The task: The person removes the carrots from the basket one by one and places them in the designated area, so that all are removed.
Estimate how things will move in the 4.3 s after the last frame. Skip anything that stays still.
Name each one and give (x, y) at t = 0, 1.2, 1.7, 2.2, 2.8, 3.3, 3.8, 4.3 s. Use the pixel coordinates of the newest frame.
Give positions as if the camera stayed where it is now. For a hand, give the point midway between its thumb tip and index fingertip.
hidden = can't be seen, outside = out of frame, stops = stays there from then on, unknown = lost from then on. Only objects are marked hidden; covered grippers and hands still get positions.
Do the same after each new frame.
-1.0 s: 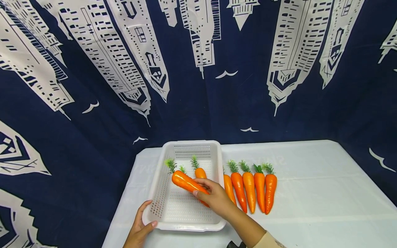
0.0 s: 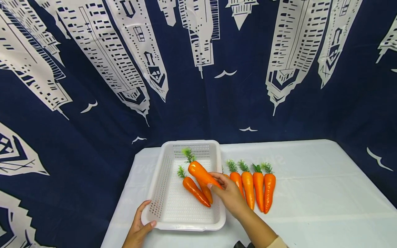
orange toy carrot: (202, 176) (220, 171) (229, 170) (241, 172) (257, 176) (269, 180) (280, 187) (285, 190)
right hand: (212, 179) (228, 176) (237, 175) (250, 177) (264, 181) (274, 185) (284, 189) (289, 191)

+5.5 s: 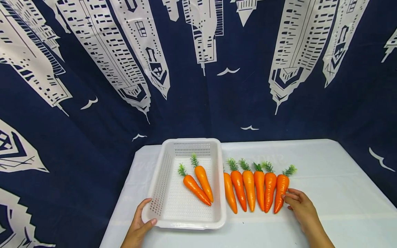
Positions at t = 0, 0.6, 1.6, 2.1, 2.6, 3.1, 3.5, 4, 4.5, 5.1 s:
right hand: (290, 191) (289, 192) (291, 190) (294, 191) (292, 190) (292, 184) (285, 180) (272, 178) (259, 179) (242, 182)

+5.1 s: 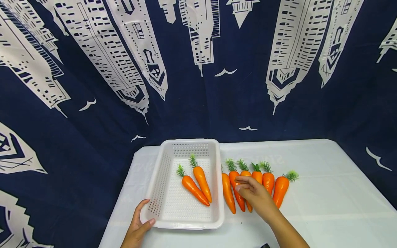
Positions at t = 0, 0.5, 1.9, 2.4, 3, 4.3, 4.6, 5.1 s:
orange toy carrot: (194, 189) (194, 189) (194, 189) (194, 189) (192, 187) (185, 207) (185, 215) (184, 215)
right hand: (240, 182) (225, 185) (196, 184) (191, 182) (188, 183) (184, 202) (183, 210) (182, 216)

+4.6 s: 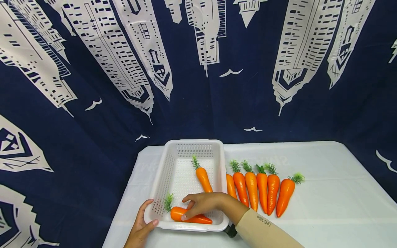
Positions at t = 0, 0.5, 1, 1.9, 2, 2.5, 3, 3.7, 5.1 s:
orange toy carrot: (189, 216) (187, 216) (185, 216) (185, 212) (185, 210) (183, 201) (185, 192) (191, 178) (224, 176)
right hand: (187, 211) (186, 217) (186, 216) (186, 212) (186, 210) (185, 200) (187, 191) (195, 177) (228, 175)

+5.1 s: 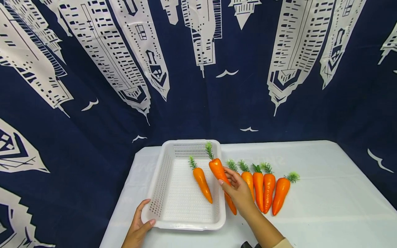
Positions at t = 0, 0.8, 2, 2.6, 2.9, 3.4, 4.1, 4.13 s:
orange toy carrot: (221, 175) (245, 177) (291, 194) (296, 198) stops
right hand: (224, 174) (249, 175) (295, 189) (301, 192) (304, 193) (304, 196) (312, 193) (311, 193)

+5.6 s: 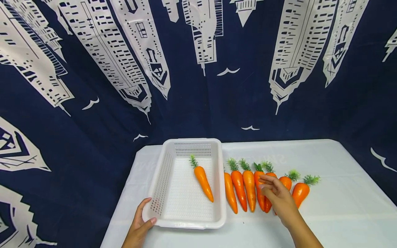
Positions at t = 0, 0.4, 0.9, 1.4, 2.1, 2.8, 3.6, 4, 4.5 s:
right hand: (265, 180) (251, 179) (237, 179) (223, 182) (209, 178) (199, 172) (195, 169) stops

